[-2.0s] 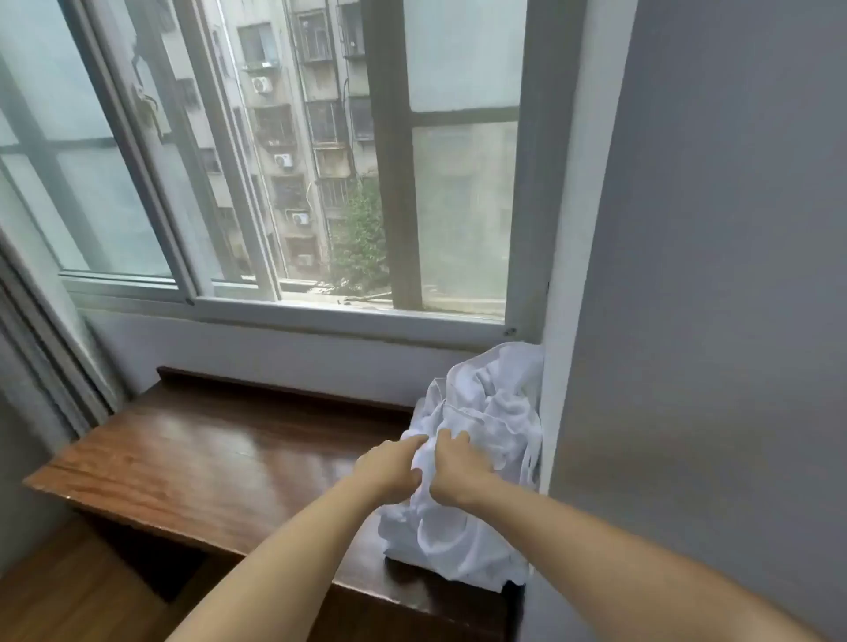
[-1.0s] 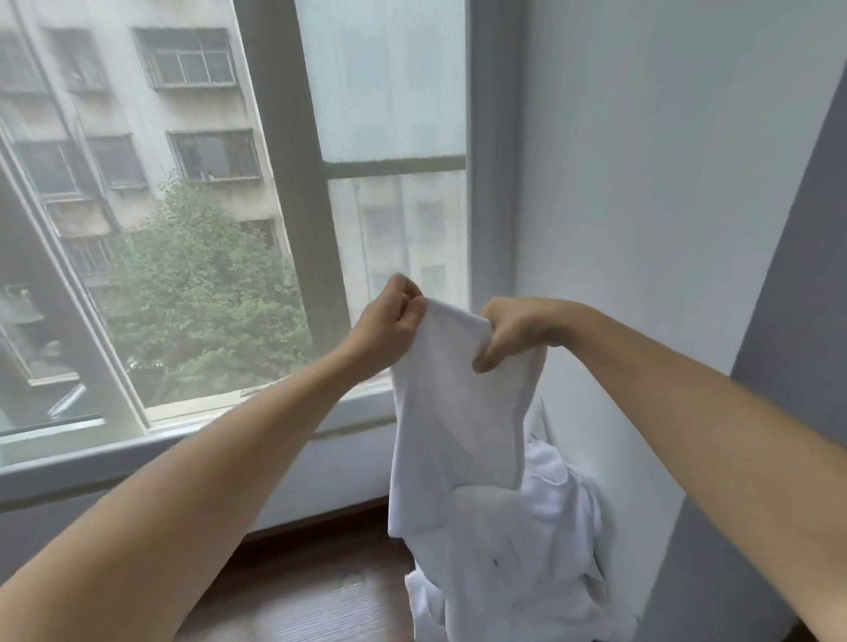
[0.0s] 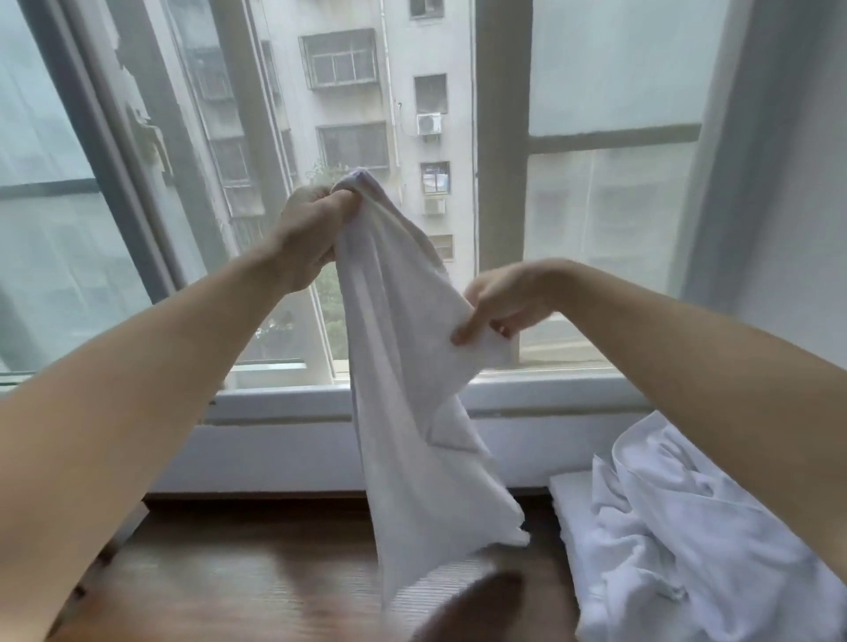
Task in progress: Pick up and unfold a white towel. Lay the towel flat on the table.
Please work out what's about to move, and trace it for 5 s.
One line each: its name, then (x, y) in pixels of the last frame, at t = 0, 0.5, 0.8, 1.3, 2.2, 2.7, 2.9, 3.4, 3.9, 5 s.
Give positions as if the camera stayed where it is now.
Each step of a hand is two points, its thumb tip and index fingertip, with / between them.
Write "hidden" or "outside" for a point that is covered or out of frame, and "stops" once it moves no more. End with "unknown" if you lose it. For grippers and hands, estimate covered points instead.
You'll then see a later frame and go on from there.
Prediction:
white hand towel: (417, 397) (294, 415) (290, 401) (288, 381) outside outside outside outside outside (343, 487)
left hand: (357, 201)/(370, 207) (254, 297)/(244, 301) (235, 272)/(229, 280) (193, 264)/(187, 277) (286, 554)/(285, 569) (323, 542)/(324, 552) (326, 543)/(325, 552) (327, 548)/(324, 558) (334, 542)/(332, 547) (267, 458)/(260, 450)
right hand: (458, 344)/(457, 343) (426, 317)/(425, 318) (423, 262)/(419, 266) (437, 233)/(431, 236) (446, 544)/(438, 561) (452, 533)/(447, 543) (442, 533)/(445, 548) (454, 543)/(453, 540) (447, 544)/(450, 537) (444, 456)/(447, 429)

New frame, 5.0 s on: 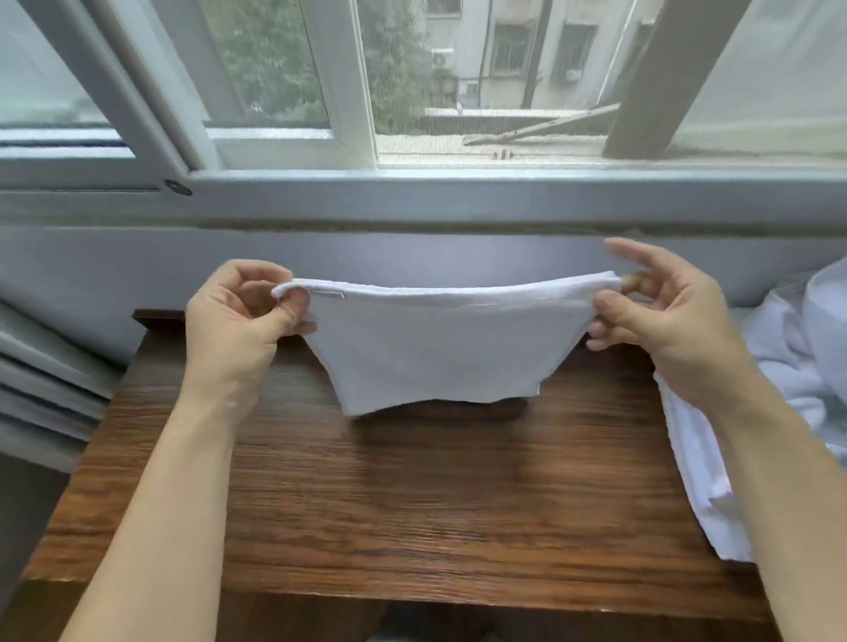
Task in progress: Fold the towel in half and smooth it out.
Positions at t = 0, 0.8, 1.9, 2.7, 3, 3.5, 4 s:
white hand towel: (443, 342) (442, 448) (445, 478) (444, 467) (444, 466) (434, 442) (299, 407)
left hand: (307, 290)/(293, 278) (322, 416)/(326, 413) (354, 414)/(352, 418) (355, 409)/(348, 402) (355, 410)/(341, 400) (327, 415)/(322, 424) (127, 388)/(131, 394)
right hand: (596, 298)/(600, 256) (574, 429)/(567, 435) (530, 424)/(524, 421) (525, 412)/(525, 404) (518, 414)/(520, 405) (532, 412)/(533, 408) (384, 371)/(383, 369)

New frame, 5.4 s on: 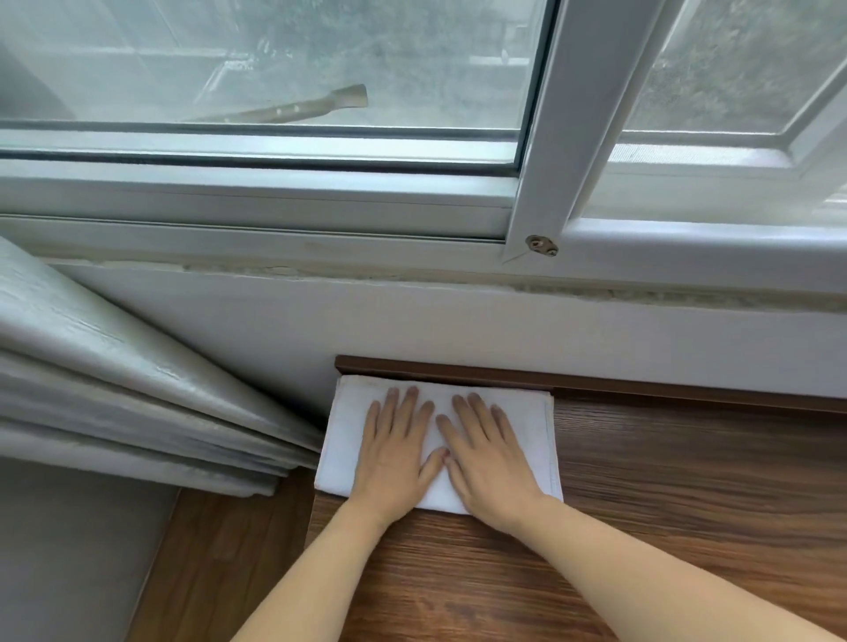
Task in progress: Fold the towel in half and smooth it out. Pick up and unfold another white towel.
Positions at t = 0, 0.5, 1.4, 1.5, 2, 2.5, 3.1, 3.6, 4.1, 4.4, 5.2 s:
left hand: (441, 447)/(427, 403) (426, 430)/(383, 384) outside outside outside unknown
right hand: (451, 456)/(449, 420) (506, 457)/(509, 409) outside outside outside unknown

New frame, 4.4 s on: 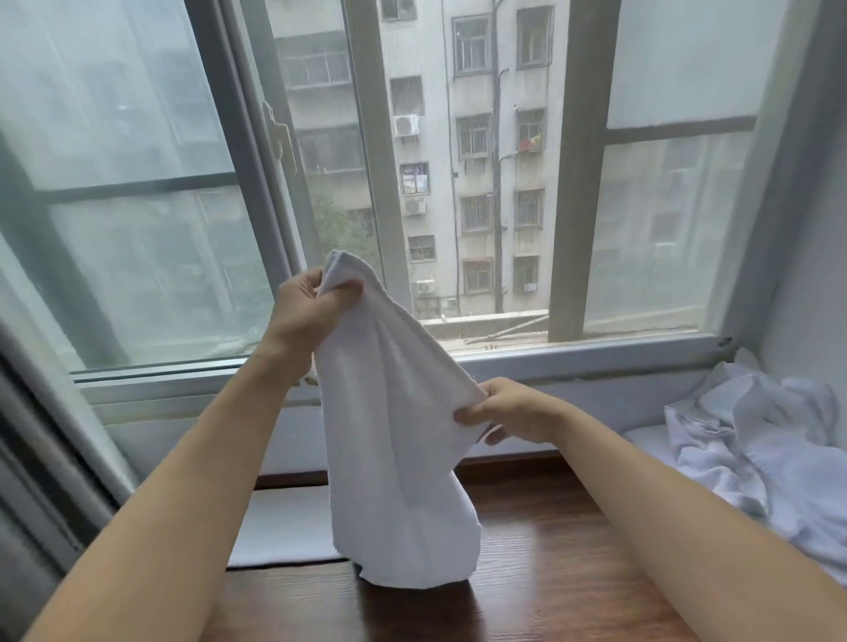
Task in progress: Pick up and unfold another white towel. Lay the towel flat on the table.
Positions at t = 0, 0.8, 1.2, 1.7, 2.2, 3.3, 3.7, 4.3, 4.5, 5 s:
white hand towel: (394, 430) (439, 359) (468, 361) (477, 543) (473, 538) (477, 542) (471, 527) (464, 458) (453, 422) (450, 418)
left hand: (359, 288)/(359, 289) (337, 244)/(334, 242) (353, 311)/(346, 324) (393, 505)/(392, 513) (401, 475)/(399, 490) (417, 496)/(414, 501) (403, 483)/(402, 479) (384, 434)/(374, 434) (371, 406)/(364, 395) (363, 366)/(364, 371)
right hand: (456, 419)/(453, 423) (537, 207)/(524, 216) (578, 273)/(577, 301) (550, 501)/(564, 511) (527, 468)/(526, 479) (524, 479)/(530, 481) (524, 471)/(529, 473) (548, 414)/(546, 412) (554, 380)/(552, 377) (536, 348)/(542, 356)

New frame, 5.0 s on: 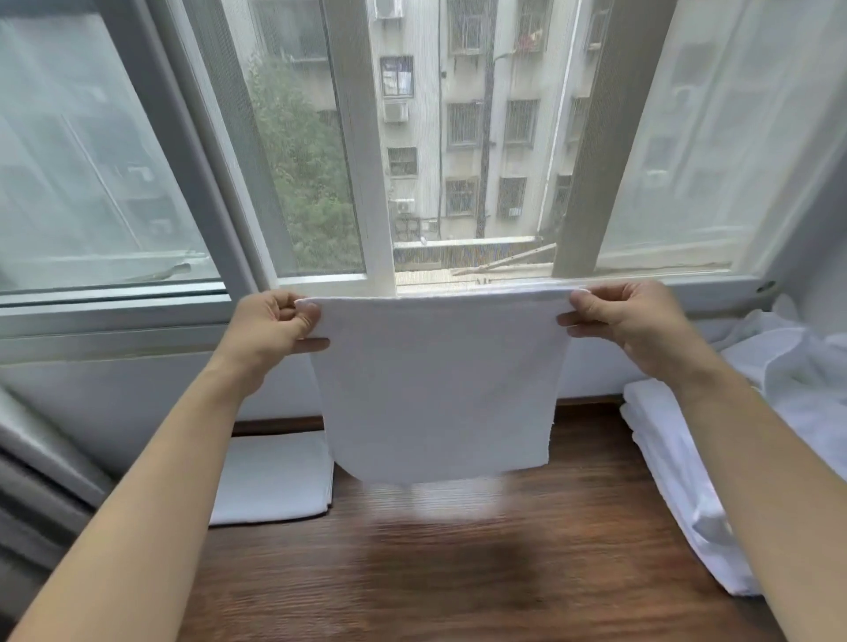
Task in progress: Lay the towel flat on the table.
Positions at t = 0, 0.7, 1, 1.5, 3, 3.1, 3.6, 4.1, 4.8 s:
white hand towel: (437, 384) (440, 360) (438, 401) (456, 403) (492, 378) (487, 386) (451, 414) (463, 406) (443, 388)
left hand: (317, 305)/(319, 313) (394, 286)/(392, 289) (452, 309)/(445, 302) (399, 454)/(409, 434) (453, 371)/(430, 329) (488, 359)/(449, 300) (469, 348)/(465, 351) (439, 328)/(434, 338) (340, 330)/(349, 337)
right hand: (566, 292)/(565, 300) (501, 277)/(499, 278) (432, 332)/(439, 321) (469, 338)/(470, 329) (484, 328)/(484, 318) (475, 333)/(476, 329) (466, 343)/(470, 344) (493, 347)/(482, 324) (558, 339)/(554, 337)

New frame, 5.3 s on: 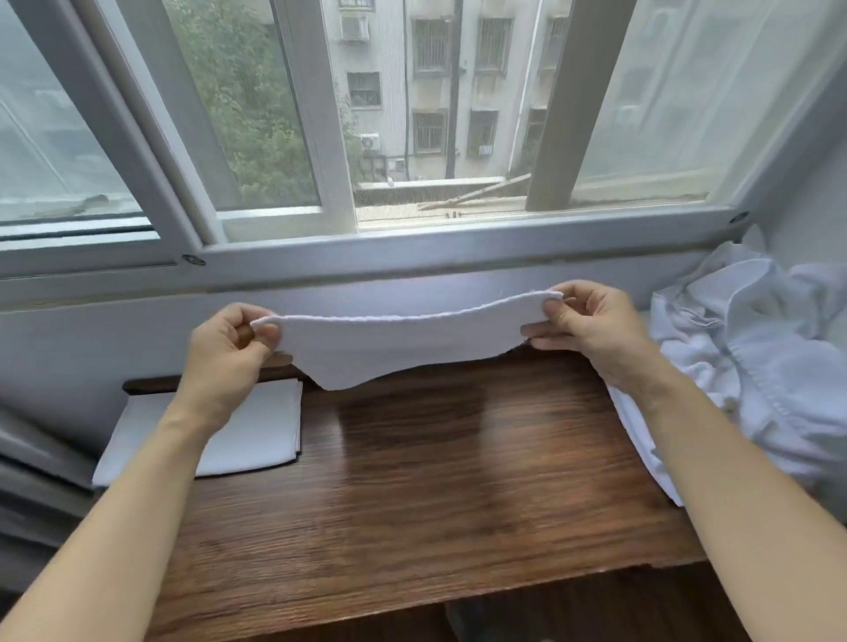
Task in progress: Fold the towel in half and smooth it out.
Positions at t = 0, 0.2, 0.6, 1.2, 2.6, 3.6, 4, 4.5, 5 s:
white hand towel: (408, 339) (411, 433) (418, 481) (422, 483) (419, 495) (422, 496) (421, 495) (397, 473) (222, 402)
left hand: (273, 319)/(277, 328) (290, 440)/(294, 446) (308, 442)/(313, 451) (336, 455)/(322, 476) (323, 513)/(309, 519) (346, 459)/(329, 434) (352, 461)/(345, 446) (309, 457)/(305, 457) (120, 381)/(115, 386)
right hand: (543, 303)/(538, 304) (539, 423)/(532, 422) (520, 433)/(518, 447) (506, 443)/(521, 458) (523, 512)/(529, 521) (489, 462)/(511, 437) (488, 468)/(500, 454) (464, 427)/(464, 427) (319, 361)/(315, 368)

